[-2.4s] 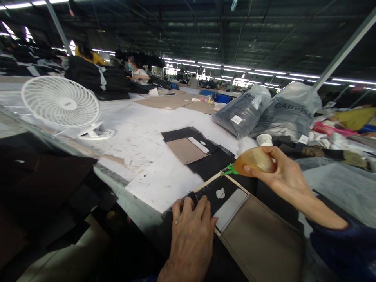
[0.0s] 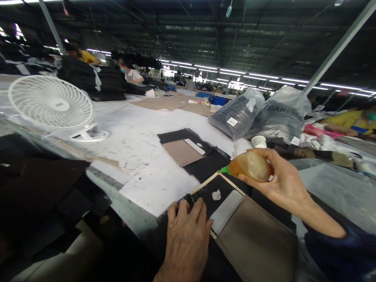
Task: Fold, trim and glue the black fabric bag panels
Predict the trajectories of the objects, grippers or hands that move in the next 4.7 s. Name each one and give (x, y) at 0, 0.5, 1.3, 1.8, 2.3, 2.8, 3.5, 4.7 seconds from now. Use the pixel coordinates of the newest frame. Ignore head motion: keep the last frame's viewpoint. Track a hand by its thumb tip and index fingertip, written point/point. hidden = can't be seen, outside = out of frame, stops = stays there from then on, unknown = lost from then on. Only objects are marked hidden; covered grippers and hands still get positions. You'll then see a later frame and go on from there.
amber glue bottle with green nozzle: (249, 167) (268, 156) (255, 161) (265, 154) (257, 163) (259, 162) (260, 161) hidden
left hand: (206, 214)/(207, 205) (201, 220)/(205, 211) (199, 219)/(204, 212) (201, 219)/(204, 213) (229, 202)/(231, 192) (225, 198)/(233, 184) (227, 196)/(228, 187) (228, 240)/(231, 232)
right hand: (238, 173)/(249, 155) (260, 158)/(268, 148) (250, 164)/(255, 154) (257, 157)/(266, 148) (252, 165)/(257, 155) (253, 164)/(258, 154) (257, 160)/(260, 155) unknown

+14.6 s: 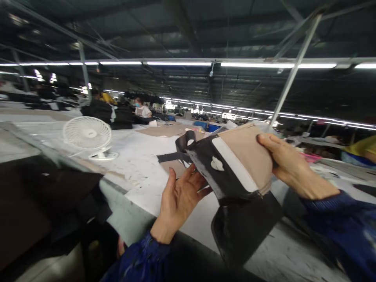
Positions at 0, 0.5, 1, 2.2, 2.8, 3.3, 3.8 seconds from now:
black fabric panel with tan pocket and white strip: (240, 168) (155, 237) (148, 254) (168, 180) (180, 181) (180, 182) (184, 182)
left hand: (174, 164)/(199, 163) (117, 238)/(135, 206) (119, 230)/(153, 210) (147, 194)/(156, 196) (186, 215)/(200, 213) (183, 215)/(192, 213) (200, 216)/(200, 219)
right hand: (256, 138)/(258, 141) (193, 200)/(205, 210) (183, 196)/(182, 194) (181, 217)/(180, 222) (210, 221)/(207, 215) (210, 229)/(209, 219) (219, 213)/(215, 211)

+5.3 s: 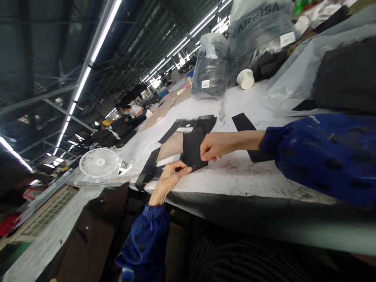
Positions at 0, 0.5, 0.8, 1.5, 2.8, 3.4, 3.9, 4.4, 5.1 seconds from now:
black fabric panel with tan pocket and white strip: (174, 151) (173, 152) (171, 152) (170, 153) (168, 156) stops
left hand: (192, 168)/(187, 173) (195, 167)/(188, 172) (195, 167)/(188, 172) (196, 168)/(188, 173) (192, 173)/(191, 175) (187, 179)/(185, 175) (187, 173)/(188, 175) stops
right hand: (204, 161)/(209, 163) (201, 166)/(206, 166) (201, 167)/(205, 167) (202, 168)/(204, 165) (202, 169)/(205, 164) (199, 174)/(204, 163) (195, 171)/(203, 164) (197, 170)/(203, 164) (192, 174)/(203, 166)

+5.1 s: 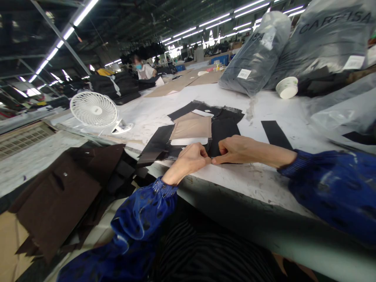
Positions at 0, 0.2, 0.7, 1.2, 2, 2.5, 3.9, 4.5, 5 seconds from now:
black fabric panel with tan pocket and white strip: (190, 136) (192, 134) (201, 135) (202, 135) (200, 135) (198, 136) (196, 139) stops
left hand: (208, 160)/(206, 161) (208, 160)/(208, 161) (225, 159)/(224, 165) (222, 164)/(218, 161) (220, 161)/(218, 158) (212, 149)/(214, 147) (204, 160)/(204, 164) (187, 150)/(191, 141) (193, 159)/(191, 164)
right hand: (212, 162)/(226, 158) (221, 159)/(227, 158) (228, 151)/(228, 156) (227, 161)/(230, 164) (228, 143)/(232, 148) (228, 158)/(226, 162) (208, 147)/(223, 148) (206, 161)/(212, 161) (204, 162)/(212, 160)

